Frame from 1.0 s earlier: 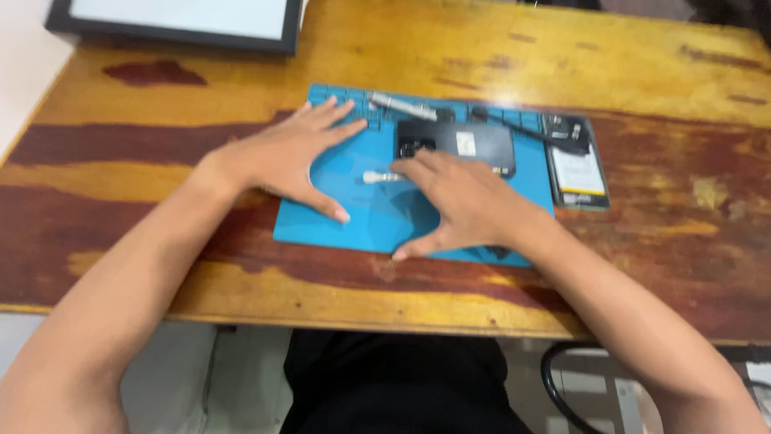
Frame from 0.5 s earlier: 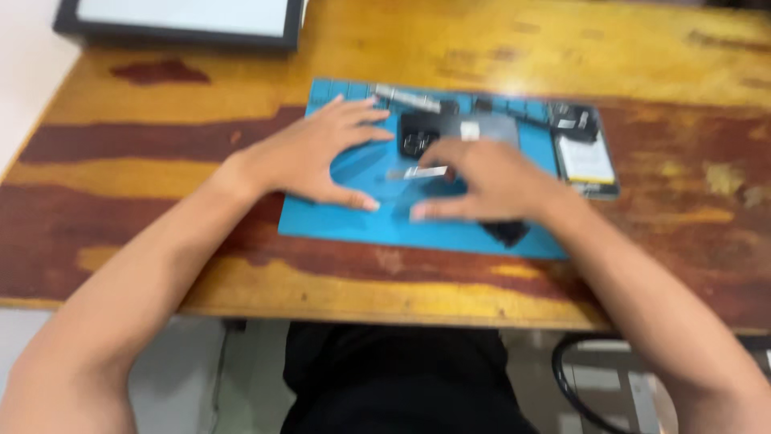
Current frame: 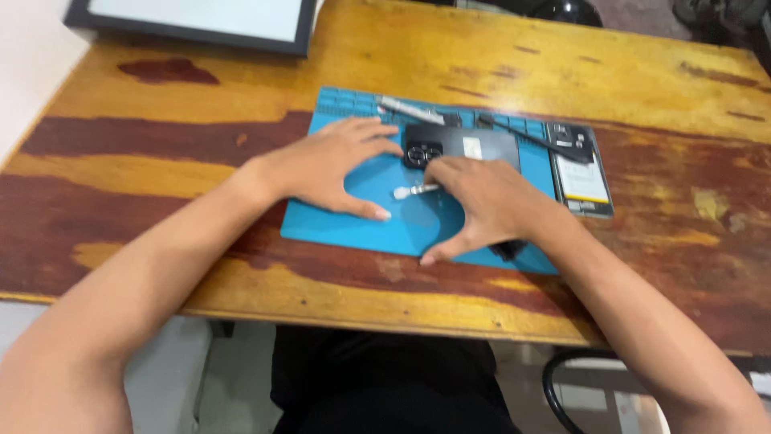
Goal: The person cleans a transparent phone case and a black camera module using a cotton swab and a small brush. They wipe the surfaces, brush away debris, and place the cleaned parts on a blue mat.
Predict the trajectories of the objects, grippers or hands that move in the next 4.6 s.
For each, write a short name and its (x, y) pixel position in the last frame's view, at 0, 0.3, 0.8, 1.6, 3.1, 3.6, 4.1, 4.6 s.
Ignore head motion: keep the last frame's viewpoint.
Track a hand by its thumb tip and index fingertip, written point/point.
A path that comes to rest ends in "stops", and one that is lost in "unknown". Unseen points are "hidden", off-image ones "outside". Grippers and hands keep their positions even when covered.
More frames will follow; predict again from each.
white cotton swab: (416, 190) (417, 193) (431, 190) (440, 209) (428, 202) stops
left hand: (378, 224)/(397, 154) (382, 223)/(399, 154) (385, 222)/(380, 168) (392, 221)/(412, 175) (388, 235)/(406, 186) (384, 233)/(401, 185) (385, 234)/(404, 187) (387, 237)/(406, 192)
right hand: (427, 266)/(434, 186) (435, 267)/(436, 186) (436, 231)/(442, 186) (477, 212)/(434, 208) (482, 201)/(423, 203) (484, 199)/(425, 202) (482, 201)/(425, 202) (473, 211)/(426, 202)

